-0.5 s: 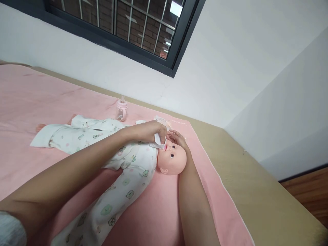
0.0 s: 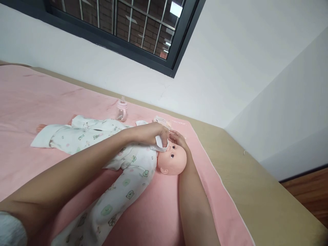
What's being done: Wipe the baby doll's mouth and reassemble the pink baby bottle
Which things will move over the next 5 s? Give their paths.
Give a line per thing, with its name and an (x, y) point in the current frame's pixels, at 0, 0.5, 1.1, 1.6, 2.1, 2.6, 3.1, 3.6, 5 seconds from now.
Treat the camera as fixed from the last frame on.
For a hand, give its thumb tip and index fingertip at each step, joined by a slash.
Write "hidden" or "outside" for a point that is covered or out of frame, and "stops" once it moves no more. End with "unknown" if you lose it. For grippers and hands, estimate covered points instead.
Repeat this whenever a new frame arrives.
white tissue: (160, 143) (160, 146) (165, 140) (165, 141) (166, 145) (164, 144) (162, 128) (159, 124) (177, 136)
left hand: (160, 146)/(165, 151) (158, 147)/(165, 152) (163, 143)/(167, 144) (166, 146)/(168, 145) (158, 142)/(168, 150) (158, 142)/(167, 149) (153, 123)/(160, 126) (154, 118)/(158, 119) (117, 88)/(119, 90)
right hand: (169, 133)/(171, 130) (169, 131)/(171, 130) (170, 133)/(170, 130) (170, 133)/(171, 130) (170, 134)/(170, 131) (170, 133)/(171, 130) (175, 121)/(174, 115) (160, 124)/(158, 112) (180, 128)/(174, 127)

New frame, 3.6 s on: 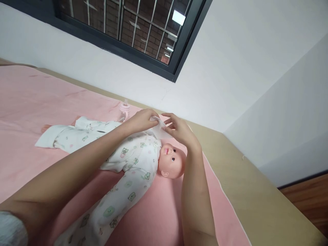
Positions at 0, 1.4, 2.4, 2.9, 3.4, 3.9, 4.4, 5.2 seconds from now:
white tissue: (161, 128) (177, 139) (166, 125) stops
pink baby bottle with handles: (125, 112) (125, 112) (125, 112) (125, 112) (125, 112) (125, 112) (123, 111) (132, 109)
left hand: (156, 121)/(160, 123) (122, 92)/(123, 94) (113, 85)/(116, 89) (114, 87)/(116, 91) (113, 96)/(109, 97) (118, 92)/(113, 85) (125, 113)/(121, 101) (134, 112)/(132, 101)
right hand: (162, 128)/(160, 115) (180, 132)/(175, 131) (172, 126)/(171, 123) (175, 125)/(174, 122) (172, 135)/(172, 132) (186, 136)/(186, 136) (182, 145)/(191, 138) (186, 141)/(193, 139)

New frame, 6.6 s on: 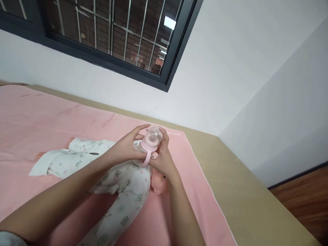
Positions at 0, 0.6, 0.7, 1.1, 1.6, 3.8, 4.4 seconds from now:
pink baby bottle with handles: (147, 146) (185, 144) (186, 148) (183, 151) (183, 151) stops
clear bottle cap: (154, 135) (192, 138) (190, 144) (189, 147) (188, 147) stops
left hand: (150, 155)/(150, 126) (130, 123)/(130, 117) (125, 120)/(125, 114) (110, 113)/(107, 108) (110, 115)/(107, 110) (106, 125)/(106, 128) (105, 128)/(107, 130)
right hand: (136, 161)/(155, 126) (179, 144)/(194, 134) (181, 148)/(193, 139) (181, 152)/(191, 143) stops

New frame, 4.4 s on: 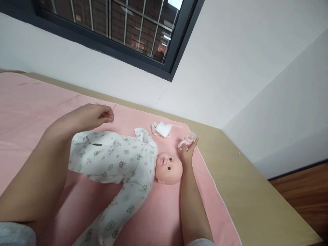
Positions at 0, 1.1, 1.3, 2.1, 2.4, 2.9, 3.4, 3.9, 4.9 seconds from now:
left hand: (108, 119)/(109, 121) (111, 118)/(109, 119) (110, 118)/(109, 118) (109, 118)/(110, 119) (108, 115)/(110, 117) (109, 115)/(108, 114) (105, 115)/(106, 115) (101, 115)/(107, 113) (101, 116)/(106, 115)
right hand: (183, 145)/(197, 136) (183, 144)/(198, 136) (183, 144)/(197, 136) (191, 143)/(200, 139) stops

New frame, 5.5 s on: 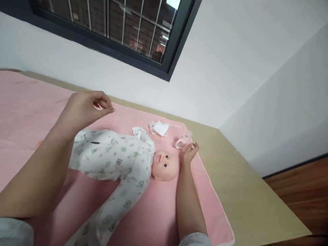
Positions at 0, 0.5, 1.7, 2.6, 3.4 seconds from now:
pink baby bottle with handles: (183, 141) (183, 142) (159, 133) (145, 140) (141, 132)
clear bottle cap: (188, 136) (189, 137) (176, 124) (157, 134) (175, 128)
left hand: (112, 109)/(109, 108) (129, 122)/(129, 121) (151, 145)/(151, 124) (153, 148)/(155, 137) (143, 141)/(150, 127)
right hand: (192, 142)/(195, 141) (190, 137)/(193, 132) (173, 128)/(180, 114) (147, 140)/(155, 124) (172, 131)/(180, 117)

